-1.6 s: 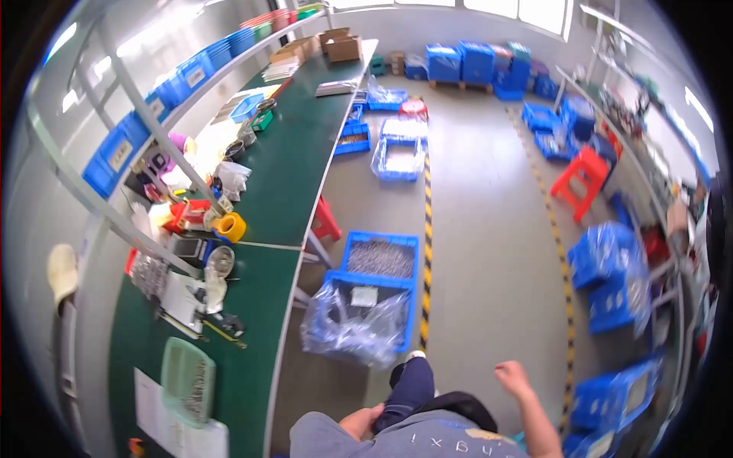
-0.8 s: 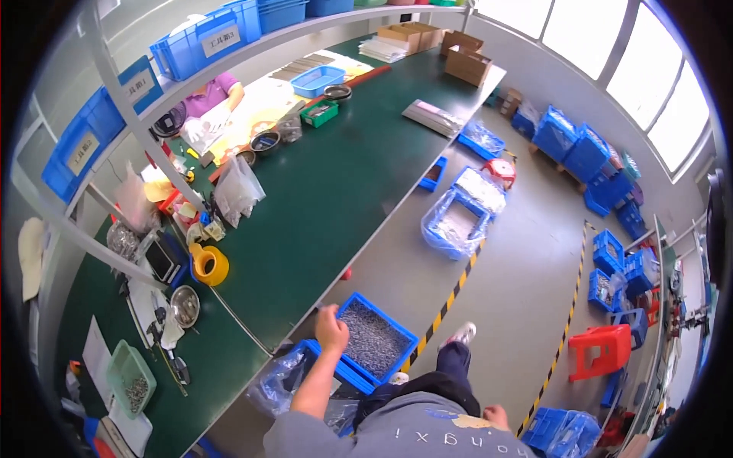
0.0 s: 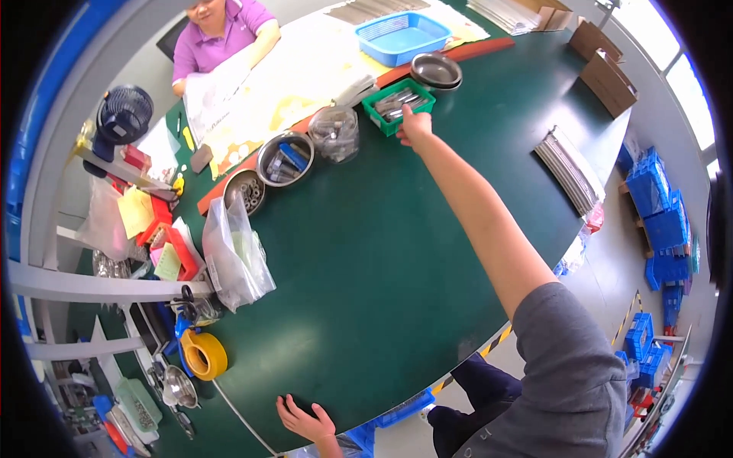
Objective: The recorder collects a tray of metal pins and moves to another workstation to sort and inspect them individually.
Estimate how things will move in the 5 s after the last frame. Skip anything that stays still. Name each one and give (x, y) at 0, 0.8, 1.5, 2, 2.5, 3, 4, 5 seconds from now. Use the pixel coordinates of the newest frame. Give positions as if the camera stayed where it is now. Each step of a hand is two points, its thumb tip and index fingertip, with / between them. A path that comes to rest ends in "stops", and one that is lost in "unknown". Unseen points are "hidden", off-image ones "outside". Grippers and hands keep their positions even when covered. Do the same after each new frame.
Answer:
small green tray of pin tubes: (397, 104) (449, 159) (332, 374) (324, 400) (311, 421) stops
bunch of clear pin tubes: hidden hidden hidden hidden hidden hidden (334, 443) (395, 425)
left hand: (312, 404)/(286, 397) (316, 388)/(294, 380) (366, 448)/(360, 444) (408, 438)/(405, 435) (352, 423)/(343, 422) (352, 425)/(325, 430) (350, 442)/(318, 444) (401, 424)/(380, 417)
right hand: (402, 106)/(402, 121) (459, 164)/(453, 161) (351, 364)/(361, 366) (340, 379)/(339, 370) (357, 413)/(327, 410) (347, 394)/(325, 375) (338, 417)/(332, 412) (353, 404)/(322, 400)

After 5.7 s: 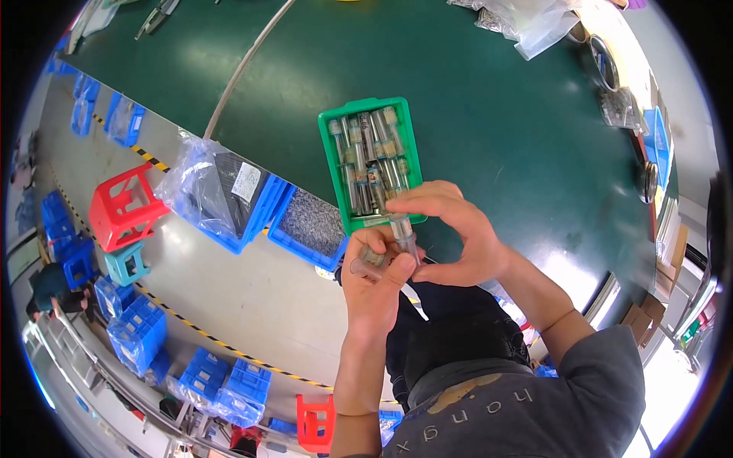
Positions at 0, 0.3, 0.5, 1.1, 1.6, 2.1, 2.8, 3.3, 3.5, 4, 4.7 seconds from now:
bunch of clear pin tubes: (371, 262) (374, 259) (369, 260) (355, 275) (361, 282) (368, 278) (369, 259) (372, 279) (372, 274) (379, 271) (368, 271)
clear capped pin tube: (404, 237) (396, 239) (380, 250) hidden hidden hidden hidden hidden hidden hidden hidden
clear capped pin tube: hidden hidden hidden (382, 199) (404, 185) (416, 175) (392, 251) hidden hidden hidden hidden
clear capped pin tube: hidden hidden hidden hidden hidden hidden (377, 188) (377, 188) (377, 189) (377, 188) (390, 259)
left hand: (407, 258)/(386, 246) (415, 258)/(382, 243) (402, 264)/(374, 231) (363, 274)/(355, 256) (373, 271)/(362, 251) (381, 271)/(370, 254) (382, 254)/(374, 228) (376, 268)/(372, 254) (379, 264)/(374, 250) (390, 266)/(387, 250) (381, 264)/(374, 252)
right hand: (418, 267)/(401, 208) (414, 262)/(394, 214) (414, 267)/(385, 219) (395, 223)/(380, 166) (424, 205)/(414, 161) (440, 195)/(430, 175) (422, 271)/(413, 250) (401, 212)/(387, 170) (399, 209)/(386, 168) (402, 212)/(388, 173) (421, 272)/(413, 263)

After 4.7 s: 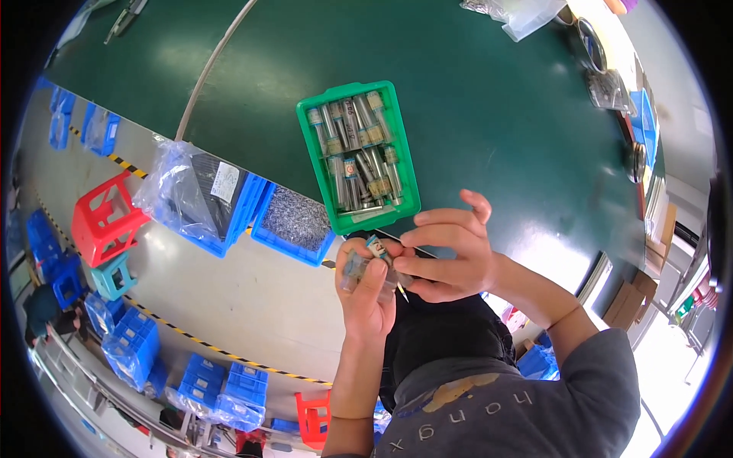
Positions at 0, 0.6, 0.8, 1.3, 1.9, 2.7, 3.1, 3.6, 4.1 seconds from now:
bunch of clear pin tubes: (362, 270) (339, 292) (335, 286) (344, 279) (329, 285) (349, 283) (361, 287) (353, 303) (337, 301)
clear capped pin tube: (339, 182) (346, 175) (358, 198) (374, 272) hidden hidden hidden hidden hidden
clear capped pin tube: hidden hidden hidden (354, 183) (359, 178) (370, 259) (379, 282) hidden hidden
left hand: (375, 263)/(367, 250) (346, 287)/(334, 257) (339, 280)/(330, 258) (365, 278)/(361, 245) (348, 286)/(331, 245) (364, 283)/(355, 241) (375, 295)/(369, 247) (362, 322)/(355, 259) (347, 312)/(336, 259)
right hand: (419, 268)/(410, 260) (364, 201)/(350, 154) (380, 225)/(360, 165) (396, 295)/(374, 234) (362, 185)/(367, 163) (374, 253)/(362, 219) (383, 281)/(371, 255) (363, 202)/(359, 170) (379, 199)/(371, 189)

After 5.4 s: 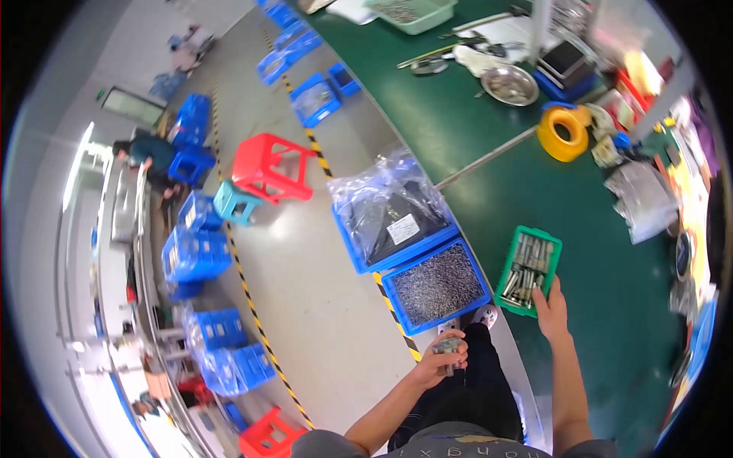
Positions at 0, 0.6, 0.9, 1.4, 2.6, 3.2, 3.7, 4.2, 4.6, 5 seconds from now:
small green tray of pin tubes: (528, 270) (559, 246) (584, 213) (500, 206) (253, 252) (240, 268) (237, 240) (276, 155) (402, 140) (472, 129)
bunch of clear pin tubes: (448, 349) (340, 357) (268, 406) (195, 334) hidden (187, 144) (201, 147) (255, 76) (285, 54) (394, 57)
left hand: (455, 356)/(459, 334) (346, 359)/(343, 341) (267, 400)/(271, 399) (192, 332)/(186, 323) (200, 148)/(199, 148) (185, 141)/(192, 133) (201, 139)/(206, 134) (256, 71)/(264, 66) (287, 48)/(297, 42) (390, 57)/(408, 60)
right hand: (542, 286)/(544, 272) (568, 262)/(566, 255) (587, 176)/(580, 169) (495, 219)/(490, 224) (259, 262)/(268, 265) (247, 279)/(253, 279) (249, 264)/(254, 264) (288, 196)/(287, 194) (408, 171)/(408, 177) (473, 175)/(472, 183)

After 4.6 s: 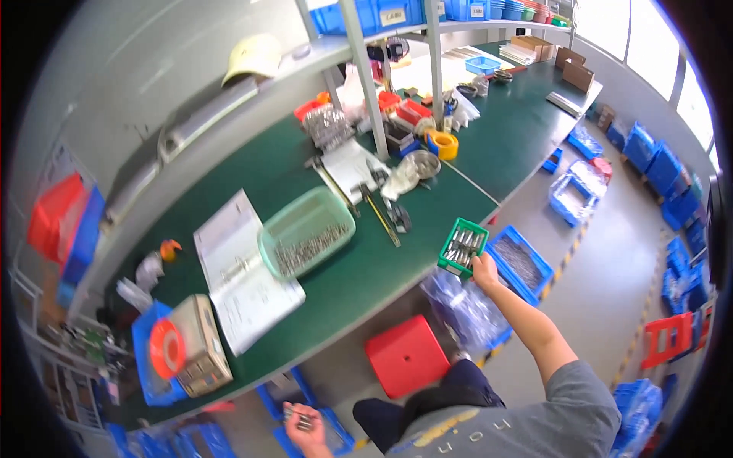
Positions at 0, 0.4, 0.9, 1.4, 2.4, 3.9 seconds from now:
small green tray of pin tubes: (463, 247) (444, 202) stops
bunch of clear pin tubes: (301, 420) (359, 270) (368, 267) (366, 273) (371, 263) (391, 244)
white work glove: (401, 179) (401, 179) (401, 179) (401, 179) (401, 179) (393, 265)
left hand: (293, 416)/(284, 403) (363, 272)/(366, 258) (378, 277)/(383, 263) (372, 279)/(378, 261) (377, 265)/(383, 250) (393, 255)/(395, 238)
right hand: (472, 256)/(472, 261) (464, 213)/(465, 218) (413, 336)/(415, 332) (415, 306)/(416, 303) (386, 227)/(383, 218) (388, 283)/(400, 263)

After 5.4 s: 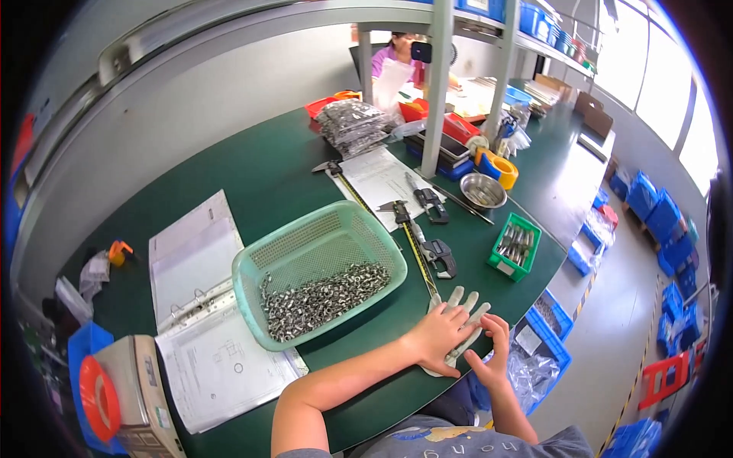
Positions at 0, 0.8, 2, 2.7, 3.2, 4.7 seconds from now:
small green tray of pin tubes: (515, 246) (515, 249) (458, 336) (455, 342) stops
white work glove: (455, 326) (415, 323) (393, 329) stops
clear capped pin tube: hidden hidden hidden (465, 295) (420, 271) (452, 311)
left hand: (456, 370)/(478, 322) (381, 355)/(412, 332) (442, 380)/(440, 371) (457, 284)/(464, 283) (406, 257)/(419, 245) (469, 326)/(469, 300)
right hand: (463, 357)/(482, 321) (506, 278)/(511, 268) (486, 326)/(487, 322) (481, 305)/(477, 303) (462, 326)/(474, 319) (486, 303)/(475, 289)

